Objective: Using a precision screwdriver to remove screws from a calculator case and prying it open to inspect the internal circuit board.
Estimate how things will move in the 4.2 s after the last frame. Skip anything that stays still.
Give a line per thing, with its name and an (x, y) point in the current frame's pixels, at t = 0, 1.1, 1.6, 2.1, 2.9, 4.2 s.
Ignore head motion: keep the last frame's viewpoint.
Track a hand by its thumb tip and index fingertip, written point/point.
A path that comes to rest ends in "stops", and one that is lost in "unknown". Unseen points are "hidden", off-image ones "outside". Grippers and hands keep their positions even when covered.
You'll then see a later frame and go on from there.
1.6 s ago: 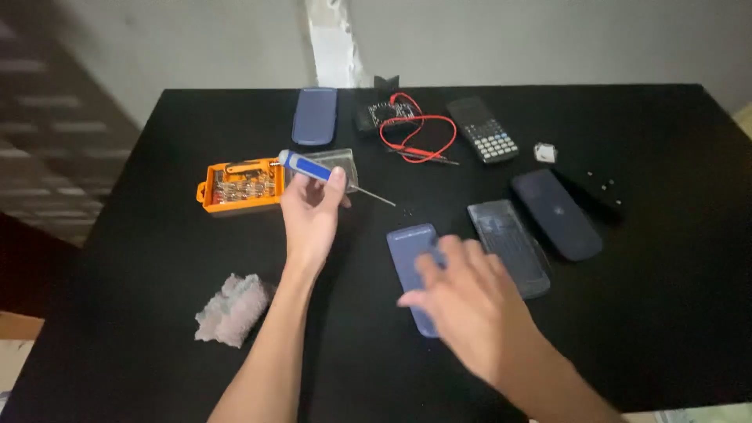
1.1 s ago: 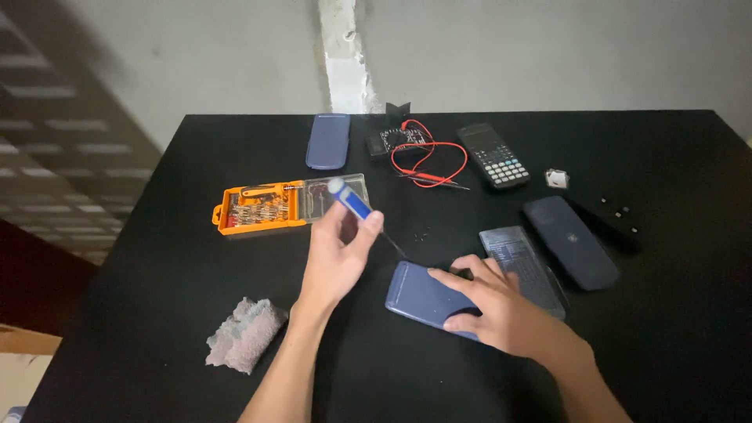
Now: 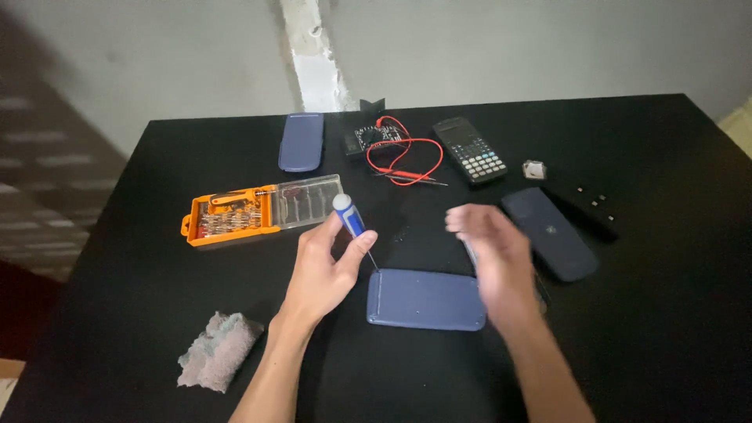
blue precision screwdriver: (357, 231) (361, 234) (362, 231) (364, 231) (373, 242) (371, 242)
left hand: (369, 233)/(360, 245) (372, 238)/(363, 249) (379, 238)/(363, 248) (381, 236)/(369, 245) (371, 228)/(395, 204) (396, 220)/(368, 215)
right hand: (464, 224)/(454, 217) (539, 202)/(503, 203) (468, 207)/(432, 212) (388, 234)/(371, 236) (368, 256)/(372, 265) (369, 258)/(372, 258)

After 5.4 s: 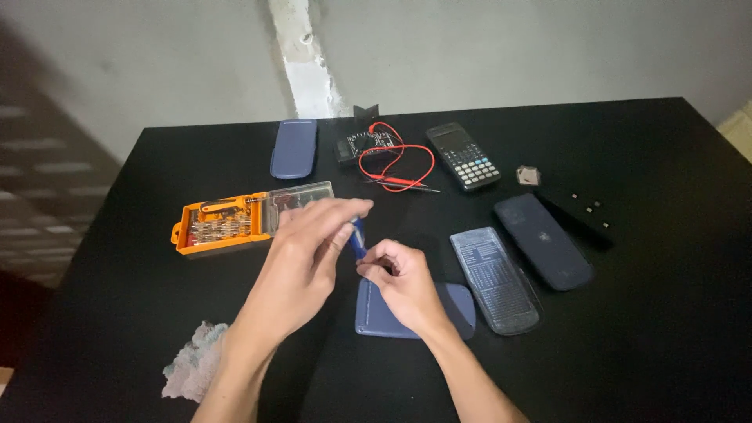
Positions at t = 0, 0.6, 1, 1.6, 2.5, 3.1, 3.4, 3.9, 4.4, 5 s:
left hand: (347, 233)/(371, 208) (369, 235)/(358, 219) (358, 233)/(374, 209) (368, 238)/(373, 205) (374, 237)/(369, 215) (370, 233)/(369, 214) (381, 240)/(374, 208) (372, 227)/(378, 209) (368, 232)/(386, 200) (365, 228)/(378, 203)
right hand: (359, 268)/(360, 267) (362, 268)/(360, 269) (364, 265)/(360, 268) (362, 264)/(361, 263) (363, 267)/(363, 267) (366, 266)/(363, 267) (366, 262)/(357, 260) (368, 261)/(368, 268) (361, 264)/(365, 270) (564, 201)/(542, 201)

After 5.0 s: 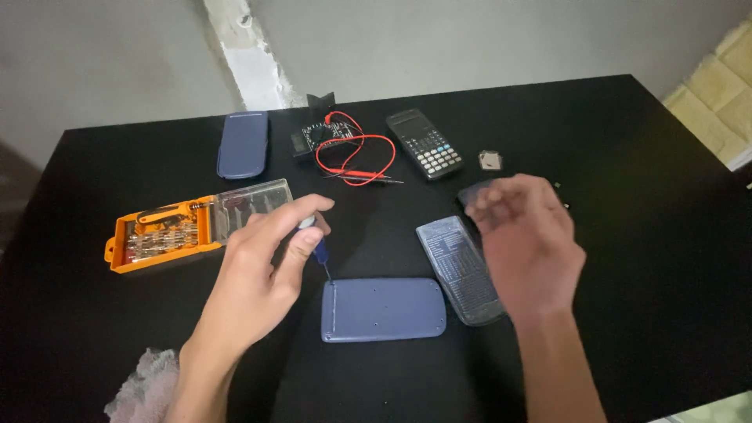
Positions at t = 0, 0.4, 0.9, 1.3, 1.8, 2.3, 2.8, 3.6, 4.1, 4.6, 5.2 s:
left hand: (317, 234)/(330, 205) (312, 231)/(327, 207) (315, 233)/(330, 209) (319, 238)/(328, 215) (311, 240)/(335, 209) (332, 248)/(304, 234) (323, 238)/(320, 220) (317, 237)/(317, 217) (303, 240)/(320, 190) (329, 239)/(310, 224) (312, 236)/(319, 208)
right hand: (525, 191)/(504, 192) (524, 196)/(499, 206) (395, 223)/(382, 222) (327, 270)/(325, 267) (324, 269)/(323, 266) stops

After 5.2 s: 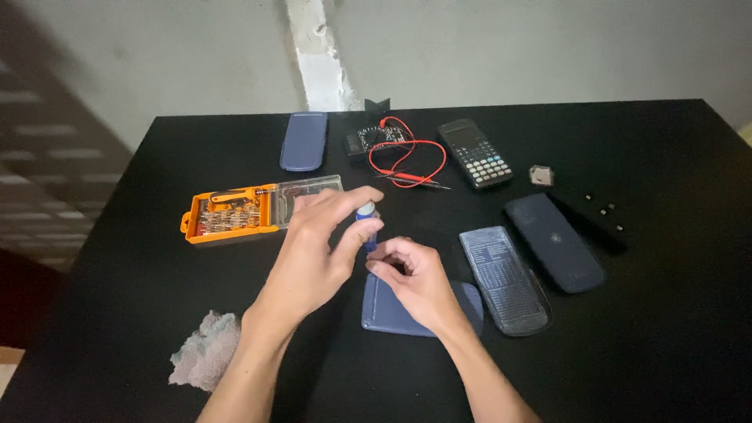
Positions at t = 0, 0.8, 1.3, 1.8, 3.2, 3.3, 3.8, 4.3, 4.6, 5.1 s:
left hand: (374, 224)/(381, 200) (367, 226)/(390, 198) (395, 231)/(375, 226) (377, 231)/(381, 205) (387, 229)/(375, 213) (381, 229)/(370, 217) (377, 229)/(378, 209) (384, 233)/(371, 197) (377, 229)/(384, 210) (391, 237)/(379, 188)

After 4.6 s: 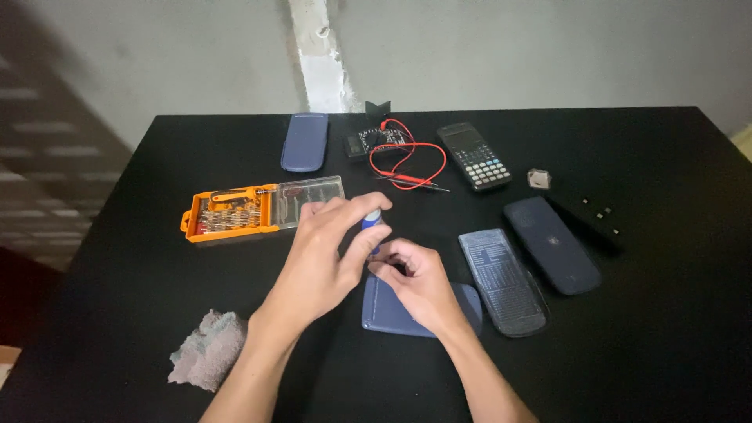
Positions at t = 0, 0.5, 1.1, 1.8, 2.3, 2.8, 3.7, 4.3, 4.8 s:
left hand: (382, 230)/(389, 212) (396, 238)/(384, 190) (394, 229)/(397, 202) (377, 229)/(393, 211) (392, 236)/(386, 208) (376, 225)/(378, 208) (385, 227)/(374, 217) (377, 230)/(379, 215) (391, 237)/(367, 198)

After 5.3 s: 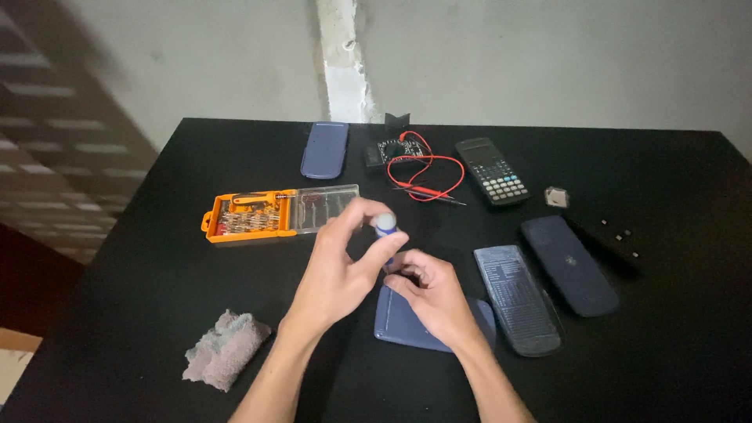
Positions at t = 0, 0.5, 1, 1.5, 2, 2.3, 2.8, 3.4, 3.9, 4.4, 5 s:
blue precision screwdriver: (389, 251) (386, 250) (388, 251) (388, 248) (389, 245) (387, 247) (389, 247) (391, 246) (395, 239) (346, 213) (359, 223)
left hand: (402, 238)/(396, 224) (410, 251)/(395, 205) (409, 243)/(392, 233) (386, 235)/(404, 196) (407, 240)/(386, 226) (412, 258)/(391, 204) (398, 248)/(400, 218) (405, 246)/(404, 215) (406, 235)/(404, 200) (311, 188)/(315, 195) (328, 194)/(334, 203)
right hand: (383, 278)/(383, 270) (381, 276)/(379, 274) (380, 279)/(381, 272) (386, 277)/(383, 272) (381, 279)/(384, 272) (382, 276)/(379, 271) (387, 275)/(384, 272) (388, 271)/(385, 276) (391, 267)/(390, 268) (444, 242)/(443, 233) (413, 260)/(415, 254)

